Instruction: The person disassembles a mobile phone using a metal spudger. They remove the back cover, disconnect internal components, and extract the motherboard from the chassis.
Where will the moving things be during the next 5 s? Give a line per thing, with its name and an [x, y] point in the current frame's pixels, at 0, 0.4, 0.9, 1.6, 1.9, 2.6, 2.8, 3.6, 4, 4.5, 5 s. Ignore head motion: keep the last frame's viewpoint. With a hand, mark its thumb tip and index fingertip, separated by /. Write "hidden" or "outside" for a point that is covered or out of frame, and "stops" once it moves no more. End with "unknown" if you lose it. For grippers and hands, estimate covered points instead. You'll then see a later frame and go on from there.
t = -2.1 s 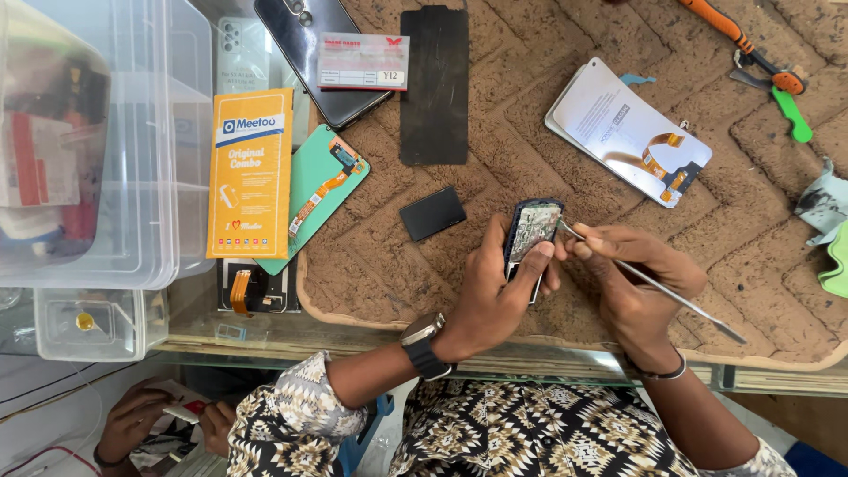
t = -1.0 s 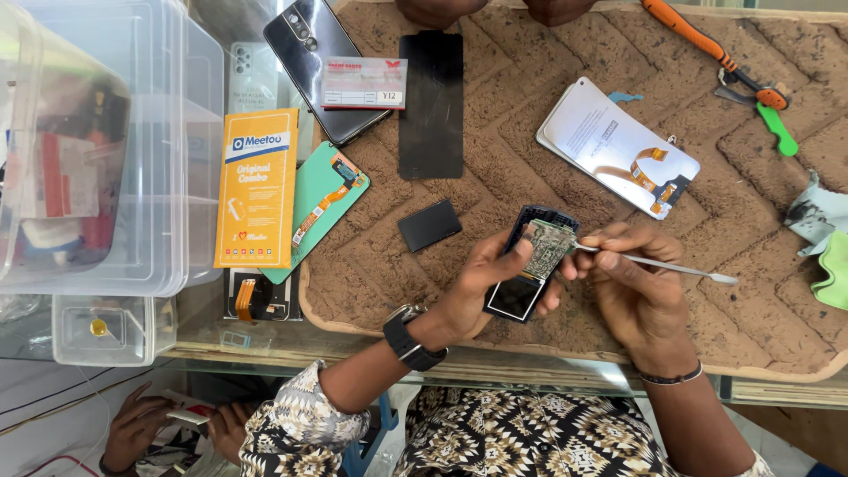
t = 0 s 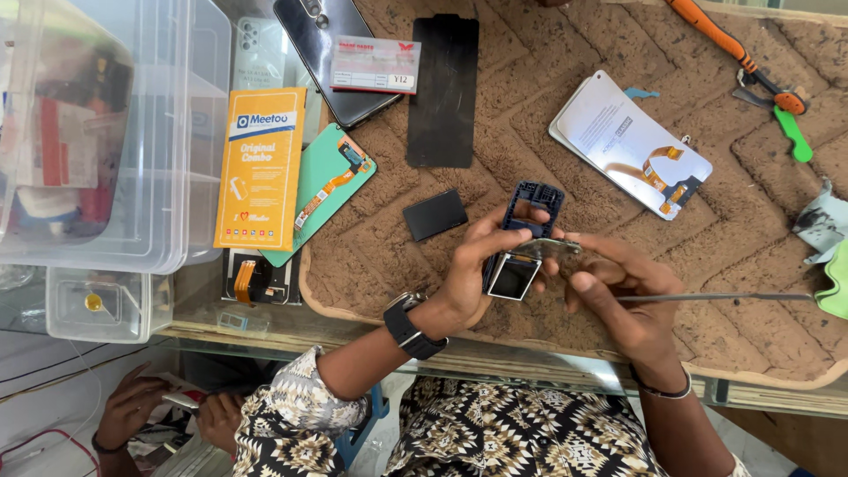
dark blue opened phone with circuit board: [526, 242] [526, 244] [545, 262] [532, 278] [477, 237] [485, 238] [484, 240] [491, 258] [488, 259] [473, 244] [489, 258]
metal spudger: [702, 297] [709, 311] [706, 324] [710, 309] [667, 303] [646, 294] [644, 295] [598, 365] [593, 368] [596, 358] [599, 370]
left hand: [520, 231]/[544, 214] [522, 218]/[543, 216] [530, 256]/[556, 257] [547, 298]/[551, 268] [494, 246]/[491, 216] [487, 241]/[478, 212] [490, 239]/[476, 215] [500, 254]/[483, 231] [507, 261]/[480, 233] [488, 245]/[461, 218] [505, 260]/[478, 232]
right hand: [582, 272]/[578, 239] [575, 275]/[579, 256] [607, 333]/[587, 297] [646, 292]/[597, 278] [588, 319]/[563, 295] [572, 295]/[567, 282] [574, 295]/[564, 292] [545, 287]/[537, 289] [547, 289]/[533, 290] [555, 288]/[542, 292] [548, 292]/[535, 292]

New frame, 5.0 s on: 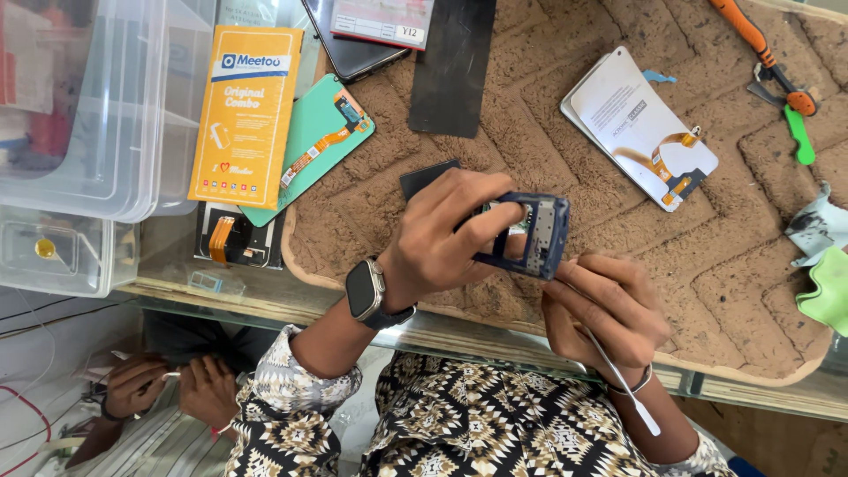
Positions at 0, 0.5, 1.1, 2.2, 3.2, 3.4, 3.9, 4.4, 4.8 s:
dark blue opened phone with circuit board: [518, 233] [524, 240] [529, 244] [511, 229] [485, 180] [486, 181] [490, 174] [559, 108] [560, 145]
metal spudger: [607, 358] [607, 359] [610, 355] [609, 338] [618, 317] [620, 315] [650, 329] [597, 244] [563, 239]
left hand: [531, 237]/[513, 203] [535, 240]/[519, 208] [535, 242]/[522, 212] [528, 232]/[509, 200] [469, 136]/[513, 153] [496, 176]/[507, 151] [504, 165]/[505, 146] [584, 106]/[575, 60] [571, 127]/[579, 88]
right hand: [559, 276]/[549, 275] [555, 279]/[546, 275] [557, 272]/[553, 269] [567, 263]/[563, 259] [560, 249]/[567, 246] [562, 249]/[569, 245] [600, 278]/[576, 279] [552, 221]/[588, 181] [547, 213]/[592, 161]

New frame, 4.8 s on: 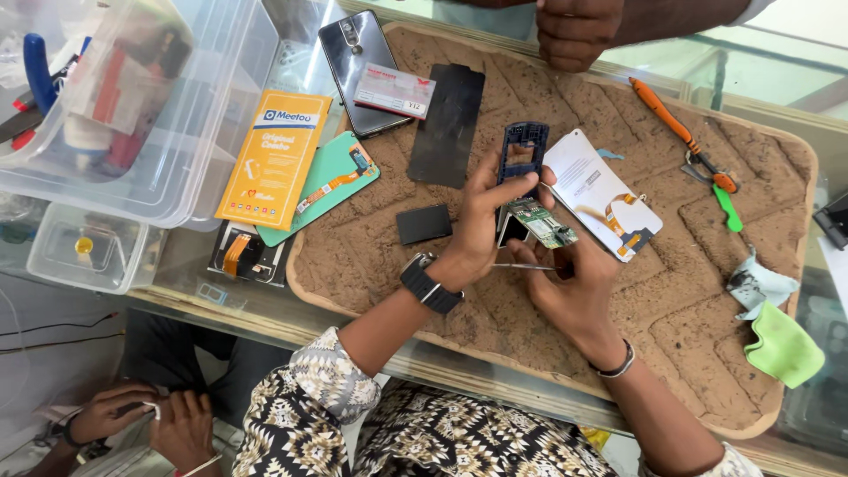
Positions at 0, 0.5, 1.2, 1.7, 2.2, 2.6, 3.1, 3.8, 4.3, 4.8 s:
dark blue opened phone with circuit board: [523, 192] [529, 195] [548, 200] [573, 196] [549, 186] [568, 202] [542, 200] [519, 182] [548, 193] [550, 200]
metal spudger: [530, 266] [543, 281] [580, 286] [589, 288] [590, 309] [616, 284] [688, 242] [610, 207] [758, 277] [739, 210]
left hand: [530, 178]/[535, 153] [531, 171]/[552, 177] [536, 165]/[560, 184] [559, 183]/[575, 206] [543, 178]/[550, 186] [561, 195]/[572, 211] [538, 196]/[569, 210] [531, 182]/[549, 186] [561, 190]/[568, 197] [559, 203]/[579, 204]
right hand: [517, 246]/[548, 205] [532, 234]/[564, 196] [574, 228]/[597, 215] [584, 229]/[604, 212] [565, 246]/[584, 216] [594, 227]/[609, 208] [648, 212]/[610, 211] [597, 208]/[602, 194] [675, 238]/[672, 233] [769, 201]/[704, 215]

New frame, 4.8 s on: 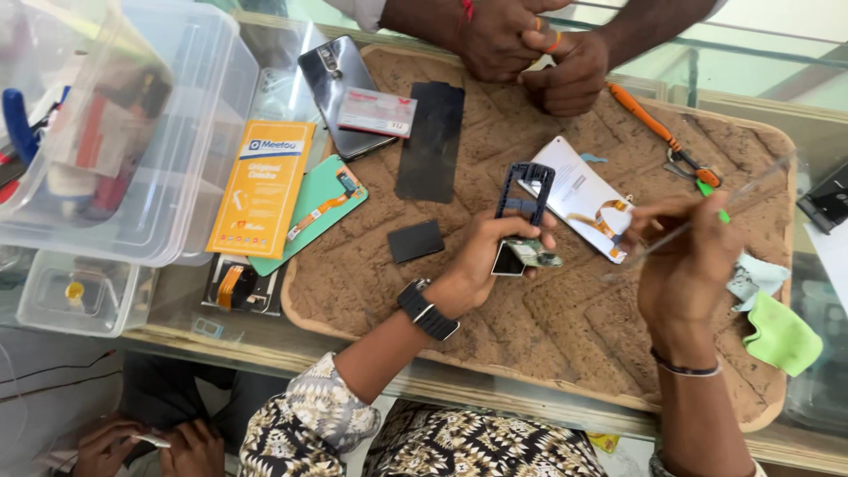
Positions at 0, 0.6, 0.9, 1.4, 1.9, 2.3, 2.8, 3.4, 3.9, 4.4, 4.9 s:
dark blue opened phone with circuit board: [522, 223] [520, 224] [522, 227] [522, 229] [530, 232] [530, 231] [529, 234] [529, 233] [528, 234] [522, 227] [537, 241]
metal spudger: [700, 217] [599, 257] [589, 257] [629, 237] [608, 254] [602, 258] [609, 256] [612, 257] [613, 257] [639, 242] [649, 229]
left hand: [530, 225]/[551, 223] [527, 224]/[551, 223] [528, 231]/[549, 229] [531, 233]/[549, 232] [535, 237]/[553, 238] [535, 235]/[554, 237] [537, 238]/[551, 244] [537, 236]/[553, 243] [536, 233]/[554, 241] [532, 216]/[553, 222] [548, 233]/[568, 240]
right hand: [725, 206]/[669, 225] [583, 238]/[586, 225] [567, 237]/[572, 224] [604, 227]/[597, 210] [579, 227]/[592, 215] [580, 233]/[580, 220] [583, 228]/[596, 224] [585, 227]/[600, 232] [584, 230]/[598, 226] [612, 224]/[625, 213] [609, 219]/[616, 204]

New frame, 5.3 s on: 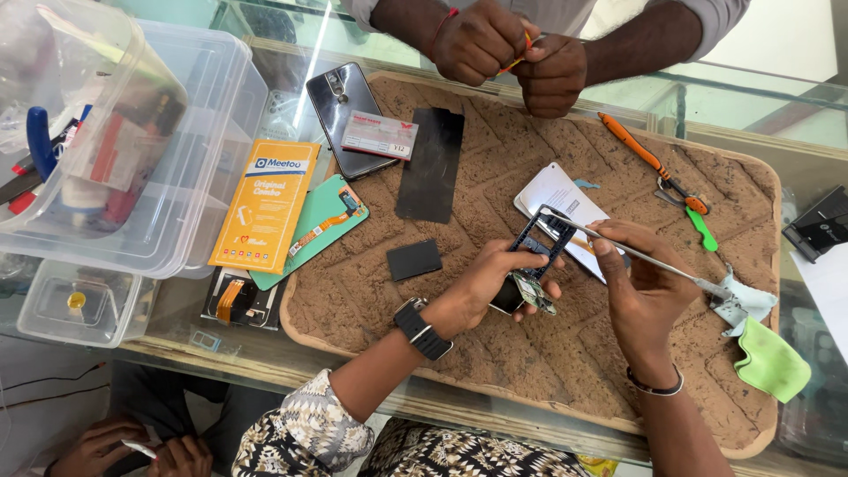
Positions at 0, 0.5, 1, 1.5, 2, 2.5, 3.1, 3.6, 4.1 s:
dark blue opened phone with circuit board: [533, 261] [534, 264] [534, 262] [544, 296] [516, 249] [508, 256] [501, 259] [494, 260] [500, 244]
metal spudger: [636, 253] [638, 255] [638, 257] [608, 245] [593, 244] [568, 257] [581, 267] [558, 292] [550, 290]
left hand: [542, 255]/[558, 265] [543, 259]/[558, 267] [541, 257]/[557, 265] [563, 285]/[567, 278] [497, 201]/[516, 198] [502, 222]/[514, 206] [496, 206]/[520, 219] [475, 194]/[515, 207] [488, 202]/[532, 220]
right hand: [600, 244]/[608, 230] [602, 246]/[608, 232] [601, 246]/[605, 233] [591, 241]/[585, 226] [557, 259]/[563, 236] [537, 296]/[537, 261] [529, 288]/[547, 264] [517, 298]/[528, 277] [506, 300]/[521, 275]

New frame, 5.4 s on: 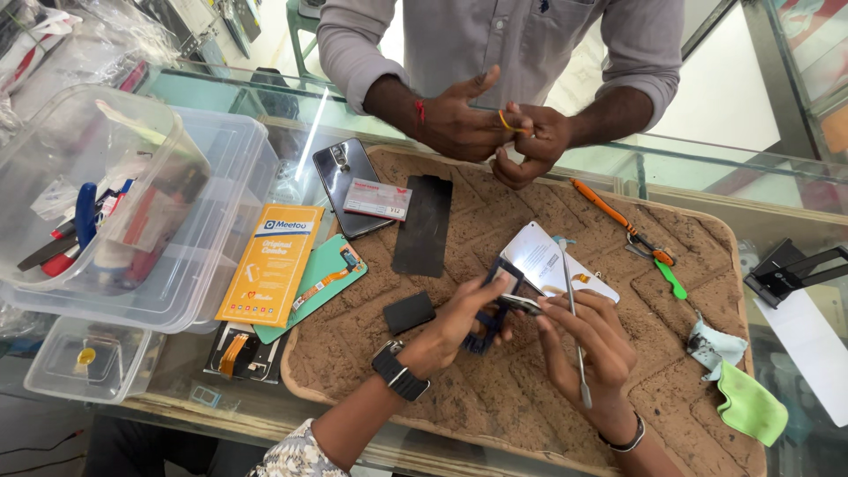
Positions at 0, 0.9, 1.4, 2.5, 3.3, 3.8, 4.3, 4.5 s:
dark blue opened phone with circuit board: [501, 303] [493, 312] [449, 278] [451, 272] [447, 276] stops
metal spudger: [575, 325] [591, 303] [515, 367] [558, 359] [548, 364] [523, 368] [520, 369] [530, 372]
left hand: [505, 275]/[517, 299] [515, 285]/[525, 297] [453, 243]/[465, 247] [463, 248]/[469, 245] [468, 255]/[467, 253] stops
right hand: [537, 320]/[546, 306] [589, 294]/[576, 266] [498, 346]/[491, 329] [532, 342]/[530, 328] [520, 342]/[518, 330] [501, 344]/[499, 331] [506, 348]/[501, 334] [510, 350]/[510, 340]

